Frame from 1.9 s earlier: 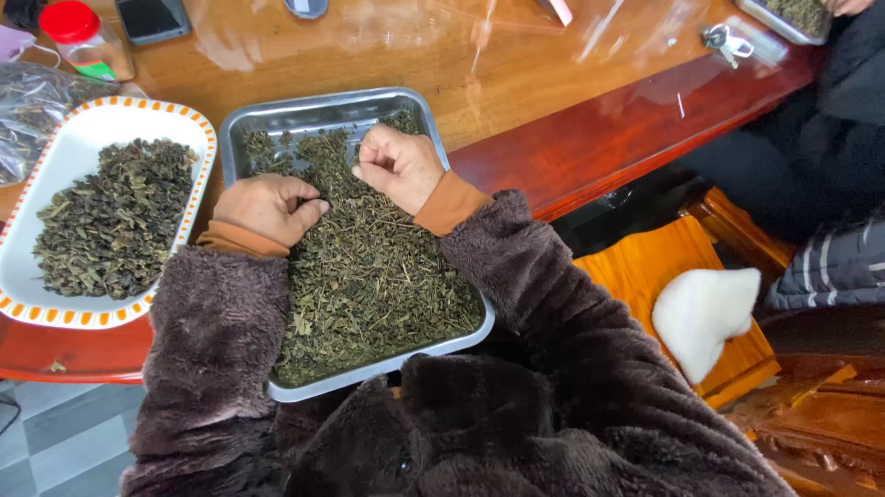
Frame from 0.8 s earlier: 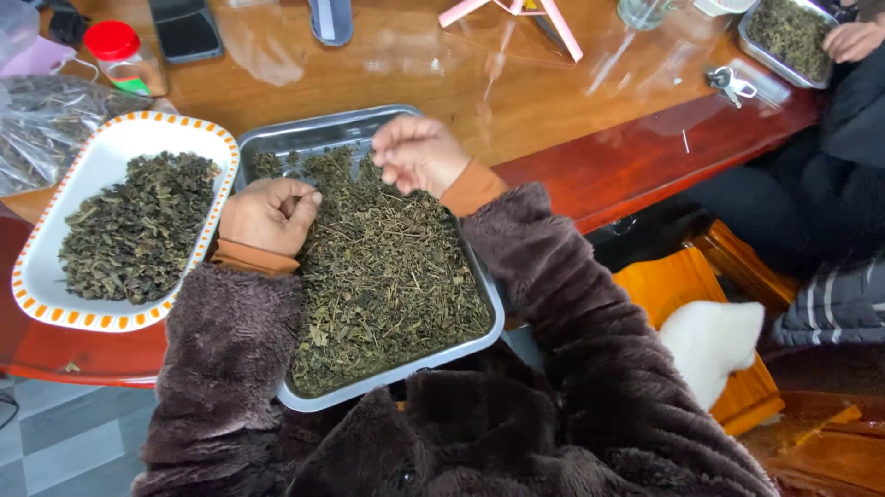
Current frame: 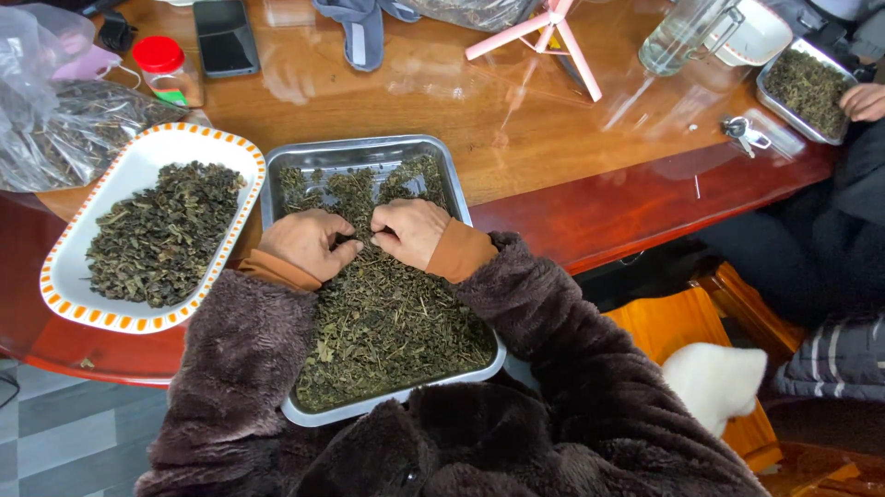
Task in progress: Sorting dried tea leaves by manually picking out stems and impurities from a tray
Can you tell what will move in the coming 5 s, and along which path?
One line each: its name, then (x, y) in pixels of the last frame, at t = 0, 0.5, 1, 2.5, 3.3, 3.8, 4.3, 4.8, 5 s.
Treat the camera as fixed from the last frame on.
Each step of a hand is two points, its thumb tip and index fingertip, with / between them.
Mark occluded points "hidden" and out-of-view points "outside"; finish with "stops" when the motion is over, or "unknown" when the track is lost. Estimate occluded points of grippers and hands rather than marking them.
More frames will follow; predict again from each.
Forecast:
left hand: (359, 246)/(354, 231) (377, 228)/(374, 223) (382, 208)/(383, 202) (372, 191)/(374, 179) (373, 191)/(376, 181) (373, 195)/(376, 184) (376, 199)/(378, 185) stops
right hand: (376, 235)/(376, 230) (395, 223)/(400, 223) (399, 201)/(405, 213) (389, 226)/(398, 225) (385, 240)/(402, 236) (393, 241)/(414, 240) (392, 211)/(418, 231) (404, 196)/(401, 218) (402, 196)/(403, 218)

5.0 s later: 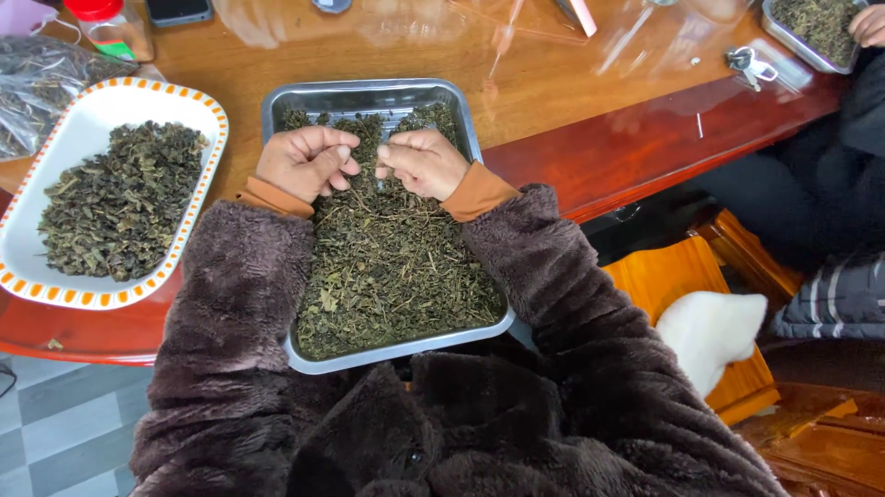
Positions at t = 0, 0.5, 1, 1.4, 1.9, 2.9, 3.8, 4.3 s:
left hand: (344, 151)/(356, 143) (354, 162)/(356, 142) (345, 153)/(357, 143) (360, 163)/(363, 146) (376, 179)/(372, 161) (343, 138)/(340, 136) (353, 192)/(344, 180) (350, 199)/(349, 185)
right hand: (378, 146)/(381, 171) (381, 135)/(380, 160) (386, 136)/(387, 167) (386, 135)/(383, 167) (376, 150)/(372, 177) (366, 194)/(376, 199) (406, 143)/(388, 147) (378, 205)/(377, 184)

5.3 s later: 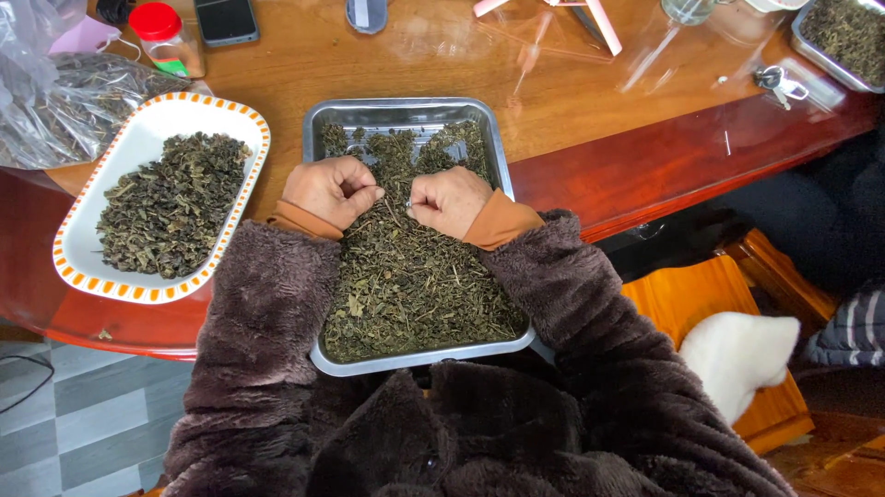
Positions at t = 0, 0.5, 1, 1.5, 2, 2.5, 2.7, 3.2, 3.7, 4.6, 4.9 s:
left hand: (375, 192)/(373, 189) (370, 185)/(375, 176) (363, 176)/(370, 166) (360, 176)/(367, 165) (363, 177)/(368, 167) (361, 178)/(367, 170) (363, 178)/(368, 170) (360, 173)/(369, 168) (334, 156)/(345, 138) (369, 177)/(375, 161) (359, 164)/(365, 154)
right hand: (414, 209)/(416, 212) (413, 216)/(413, 212) (424, 170)/(419, 171) (432, 163)/(431, 175) (476, 190)/(473, 192) (441, 182)/(435, 181) (406, 214)/(400, 217) (412, 212)/(409, 219) (403, 213)/(401, 217) (410, 183)/(415, 197) (426, 164)/(438, 184)

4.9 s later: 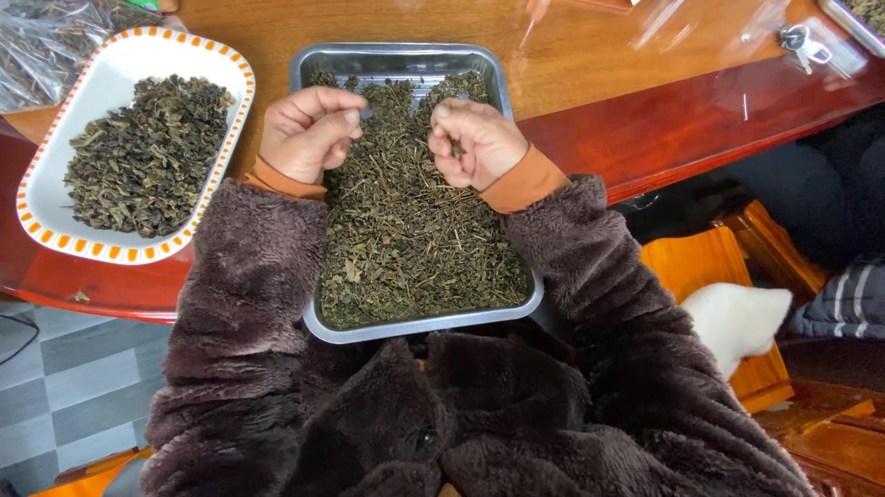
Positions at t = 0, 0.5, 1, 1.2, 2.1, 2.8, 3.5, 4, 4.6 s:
left hand: (357, 113)/(364, 101) (349, 104)/(353, 93) (362, 117)/(366, 112) (373, 127)/(375, 122) (371, 130)/(374, 129) (371, 128)/(374, 129) (371, 125)/(372, 125) (375, 137)/(378, 128) (361, 138)/(358, 128)
right hand: (432, 114)/(445, 137) (384, 208)/(378, 201) (417, 143)/(418, 151) (412, 163)/(412, 170) (440, 154)/(451, 167) (487, 195)/(486, 177) (406, 152)/(413, 154) (396, 222)/(386, 205) (411, 161)/(424, 167)

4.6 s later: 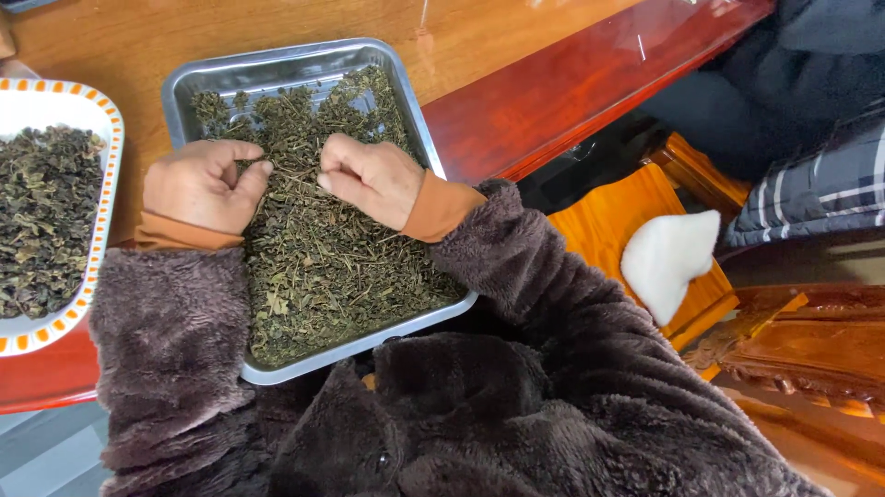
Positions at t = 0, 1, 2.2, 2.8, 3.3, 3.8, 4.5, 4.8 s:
left hand: (266, 162)/(261, 152) (274, 174)/(268, 167) (253, 159)/(257, 168) stops
right hand: (322, 178)/(338, 181) (331, 166)/(329, 168) (410, 116)/(396, 98) (355, 156)/(336, 144) (312, 119)/(288, 110) (317, 158)/(301, 128) (784, 203)/(759, 140) unknown

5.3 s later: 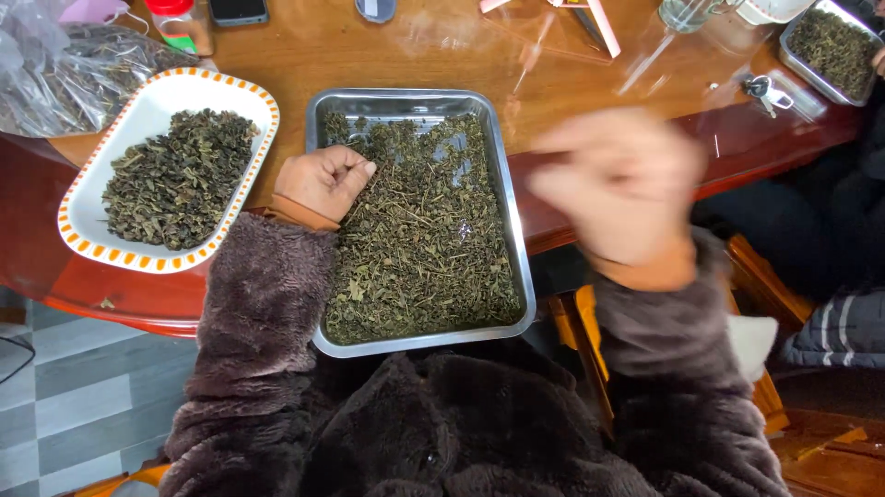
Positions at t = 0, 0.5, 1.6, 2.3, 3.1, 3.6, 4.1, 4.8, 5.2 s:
left hand: (365, 165)/(365, 170) (366, 167)/(369, 173) (348, 147)/(349, 154) (348, 149)/(350, 159) (337, 140)/(340, 146) (332, 136)/(333, 144) (338, 138)/(339, 147) (342, 154)/(336, 151) (330, 207)/(328, 185)
right hand: (472, 195)/(464, 186) (408, 183)/(393, 168) (394, 172)/(382, 162) (421, 205)/(424, 200) (408, 180)/(399, 178) (333, 215)/(342, 204) (376, 170)/(374, 179) (435, 113)/(444, 103) (474, 131)/(472, 109)

